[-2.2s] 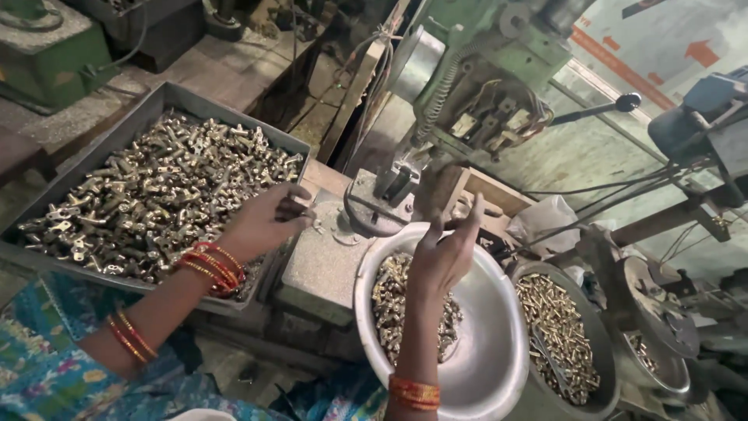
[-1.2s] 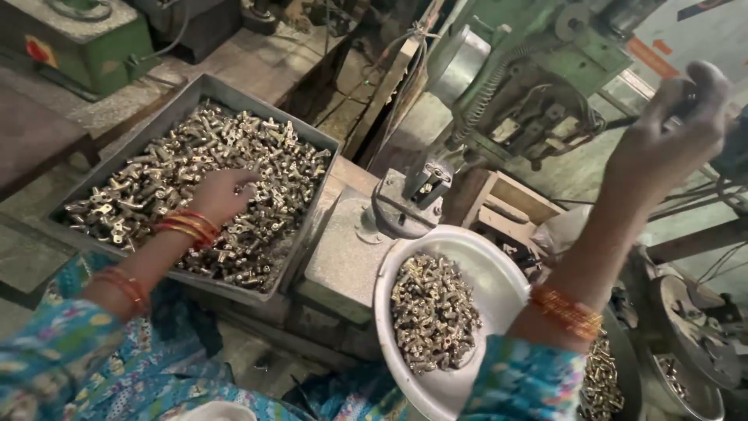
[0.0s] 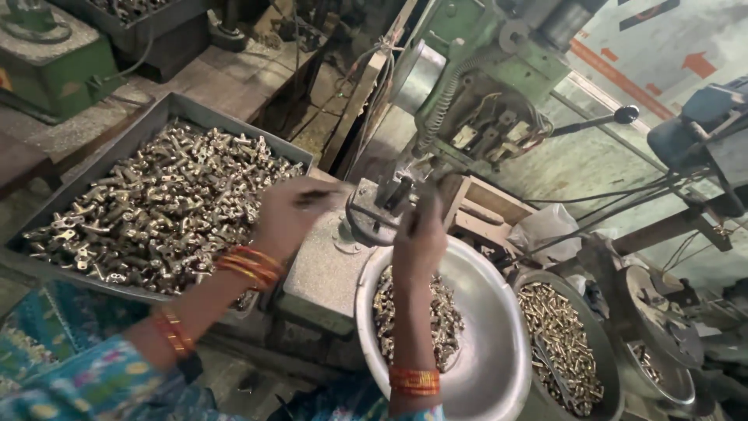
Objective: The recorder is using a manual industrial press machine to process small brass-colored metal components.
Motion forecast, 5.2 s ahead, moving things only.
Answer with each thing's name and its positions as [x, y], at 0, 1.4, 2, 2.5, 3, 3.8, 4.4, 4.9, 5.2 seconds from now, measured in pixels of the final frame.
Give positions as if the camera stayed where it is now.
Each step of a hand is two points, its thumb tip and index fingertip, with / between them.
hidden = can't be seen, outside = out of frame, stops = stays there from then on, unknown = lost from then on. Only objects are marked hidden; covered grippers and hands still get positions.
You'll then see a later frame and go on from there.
press lever with black ball knob: [590, 123] [489, 194] [589, 121] [589, 121] [497, 198] [586, 125] [586, 125] [495, 194] [488, 189]
small brass component: [335, 194] [405, 181] hidden hidden hidden hidden hidden hidden hidden
small brass component: hidden hidden [379, 199] [412, 175] [412, 175] [414, 205] hidden hidden hidden
small brass component: hidden hidden hidden hidden hidden [373, 194] [410, 178] stops
left hand: [335, 200]/[336, 185] [251, 248]/[254, 239] [374, 213]/[381, 195] [380, 205]/[388, 188] [255, 240]/[258, 230] [367, 201]/[369, 180] [376, 205]/[382, 187] [255, 234]/[261, 231] [262, 232]/[261, 233]
right hand: [409, 206]/[428, 186] [477, 198]/[493, 193] [433, 226]/[459, 205] [612, 102]/[654, 82] [486, 211]/[482, 212] [406, 206]/[424, 184] [625, 81]/[662, 64] [482, 206]/[485, 198] [475, 193]/[486, 189]

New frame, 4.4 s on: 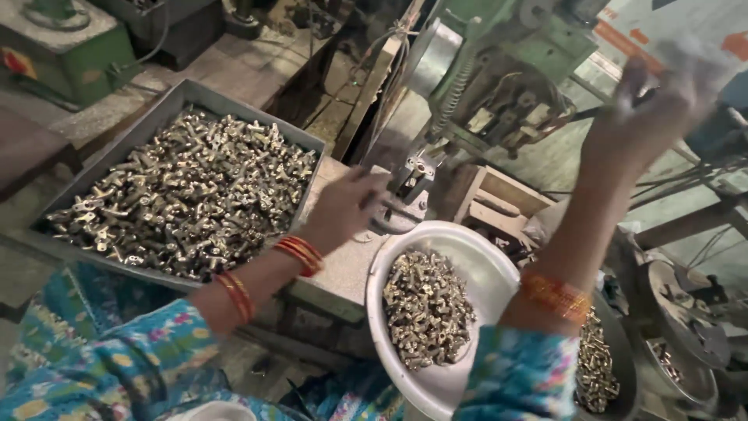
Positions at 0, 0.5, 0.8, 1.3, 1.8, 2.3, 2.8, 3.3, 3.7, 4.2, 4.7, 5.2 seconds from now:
press lever with black ball knob: [596, 111] [501, 186] [494, 180] [609, 112] [609, 112] [576, 175] [496, 179] [611, 114] [611, 114] [611, 114] [529, 178] [496, 177]
small brass component: hidden hidden hidden [312, 187] [417, 172] [415, 176] [415, 176] [416, 187] hidden hidden hidden hidden
small brass component: hidden hidden hidden hidden hidden hidden hidden [296, 203] [376, 216] [409, 167] stops
left hand: [378, 196]/[384, 177] [257, 225]/[262, 221] [263, 222]/[262, 223] [312, 193]/[315, 182] [403, 200]/[410, 185] [263, 205]/[279, 195] [276, 225]/[277, 216] [296, 218]/[296, 205] [365, 225]/[370, 198] [231, 171]/[231, 157] [225, 225]/[229, 221] [227, 210]/[223, 208]
right hand: [643, 66]/[684, 47] [487, 198]/[491, 189] [480, 184]/[492, 180] [405, 193]/[420, 172] [524, 201]/[534, 190] [587, 162]/[582, 164] [481, 181]/[504, 176] [412, 200]/[423, 180] [380, 219]/[390, 212] [490, 194]/[505, 171] [535, 190]/[531, 205] [477, 187]/[496, 181]

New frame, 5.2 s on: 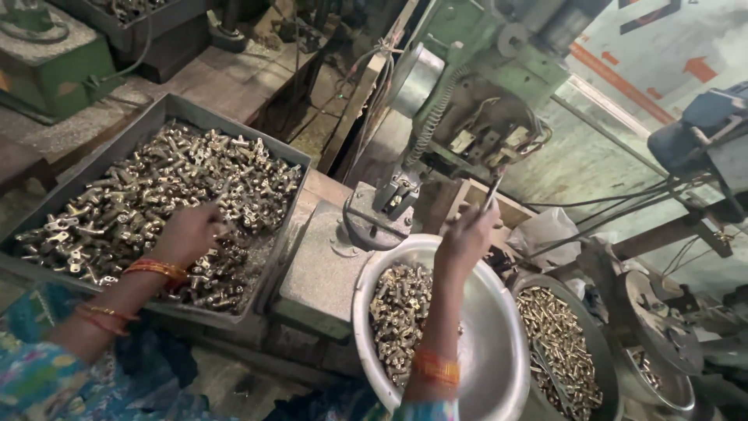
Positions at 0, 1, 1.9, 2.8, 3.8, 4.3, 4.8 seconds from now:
press lever with black ball knob: [492, 195] [587, 141] [489, 190] [588, 136] [588, 136] [531, 191] [490, 201]
small brass component: [220, 199] [408, 191] [405, 188] hidden hidden hidden hidden
small brass component: hidden hidden hidden [356, 223] [404, 189] stops
left hand: [224, 226]/[220, 223] [395, 222]/[407, 202] [227, 237]/[227, 230] [345, 223]/[356, 212] [152, 186]/[151, 176] [231, 237]/[235, 234] [248, 207]/[247, 200]
right hand: [474, 204]/[492, 199] [634, 118]/[671, 96] [478, 192]/[497, 186] [356, 240]/[364, 228] [521, 177]/[525, 177] [535, 200]/[521, 204] [478, 209]/[499, 199]

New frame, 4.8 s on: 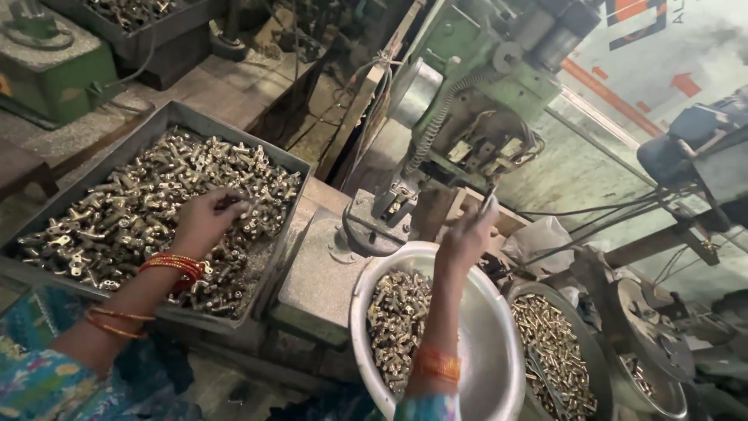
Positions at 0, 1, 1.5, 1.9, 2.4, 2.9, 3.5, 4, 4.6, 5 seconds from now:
press lever with black ball knob: [487, 201] [575, 131] [494, 199] [497, 219] [584, 135] [584, 135] [582, 132] [491, 208] [586, 138] [586, 138]
small brass component: [240, 205] [407, 186] [407, 186] [407, 186] hidden hidden hidden hidden hidden hidden
small brass component: hidden hidden hidden [237, 214] [316, 232] [410, 189] [410, 192] [410, 192] [405, 191] hidden
small brass component: hidden hidden hidden hidden hidden hidden hidden hidden [243, 223] [338, 234]
left hand: [249, 207]/[248, 200] [351, 234]/[363, 210] [220, 250]/[223, 245] [243, 225]/[245, 210] [313, 228]/[317, 222] [304, 223]/[312, 211] [227, 234]/[236, 225] [235, 243]/[235, 240] [242, 225]/[240, 220] [317, 228]/[327, 228]
right hand: [475, 209]/[496, 199] [613, 88]/[615, 82] [479, 211]/[481, 210] [456, 221]/[482, 207] [412, 242]/[425, 235] [401, 208]/[409, 203] [620, 97]/[617, 106] [480, 208]/[483, 208] [410, 215]/[416, 187] [353, 241]/[365, 228]

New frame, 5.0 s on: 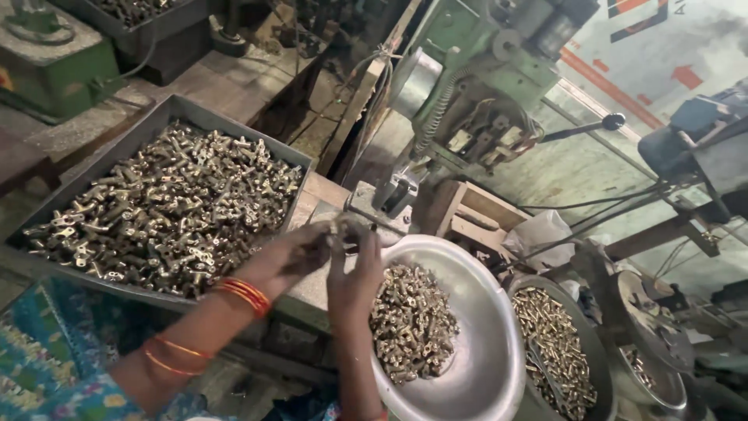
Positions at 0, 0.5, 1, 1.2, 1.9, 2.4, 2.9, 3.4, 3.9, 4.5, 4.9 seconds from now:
press lever with black ball knob: [577, 130] [577, 130] [577, 130] [577, 130] [486, 191] [526, 165] [578, 130] [564, 149] [478, 180] [576, 125] [576, 125]
small brass component: [335, 228] [404, 184] [399, 186] [400, 180] [400, 180] [400, 180] hidden hidden hidden hidden hidden
small brass component: hidden hidden hidden hidden hidden [266, 199] [406, 185] [402, 178] [402, 178] [410, 201] hidden
small brass component: hidden hidden hidden hidden hidden hidden hidden hidden hidden [369, 193] [408, 179]
left hand: [316, 223]/[325, 223] [288, 217]/[298, 211] [178, 200]/[188, 194] [166, 195]/[175, 189] [241, 245]/[239, 245] [267, 201]/[269, 190] [394, 217]/[407, 206] [256, 216]/[266, 202] [213, 226]/[213, 218] [364, 203]/[366, 189] [395, 217]/[400, 201]
right hand: [350, 235]/[362, 222] [392, 209]/[398, 190] [392, 215]/[399, 193] [427, 195]/[460, 176] [475, 206]/[473, 207] [434, 214]/[451, 196] [465, 229]/[487, 214] [577, 130]/[571, 150] [461, 186]/[477, 182] [410, 208]/[431, 185] [559, 175]/[597, 171]

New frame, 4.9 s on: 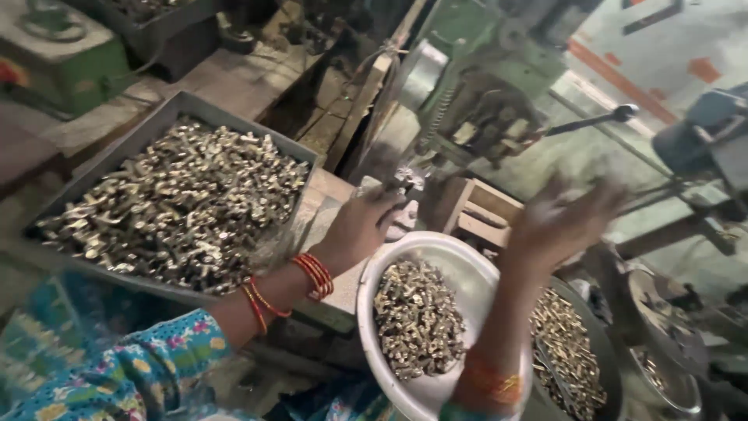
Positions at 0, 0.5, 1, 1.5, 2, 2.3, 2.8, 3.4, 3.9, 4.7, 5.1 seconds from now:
press lever with black ball knob: [587, 122] [494, 192] [482, 193] [573, 123] [573, 123] [519, 176] [477, 183] [573, 121] [573, 121] [479, 180] [574, 121]
small brass component: [409, 178] [398, 179] [398, 179] [426, 215] hidden hidden hidden hidden hidden hidden hidden
small brass component: hidden hidden [189, 195] [395, 178] [400, 175] [400, 175] [400, 175] hidden hidden hidden hidden
left hand: [395, 216]/[401, 200] [195, 214]/[198, 202] [189, 200]/[196, 191] [370, 212]/[393, 202] [362, 232]/[380, 220] [221, 205]/[231, 189] [221, 202]/[226, 198] [374, 198]/[380, 185] [380, 221]/[388, 200] [223, 217]/[228, 209] [277, 206]/[288, 199]
right hand: [562, 175]/[601, 171] [496, 203]/[492, 202] [465, 202]/[481, 194] [423, 218]/[439, 199] [590, 108]/[640, 77] [529, 177]/[523, 194] [461, 193]/[469, 193] [430, 223]/[453, 205] [598, 112]/[637, 94] [467, 189]/[473, 188] [390, 198]/[405, 178]

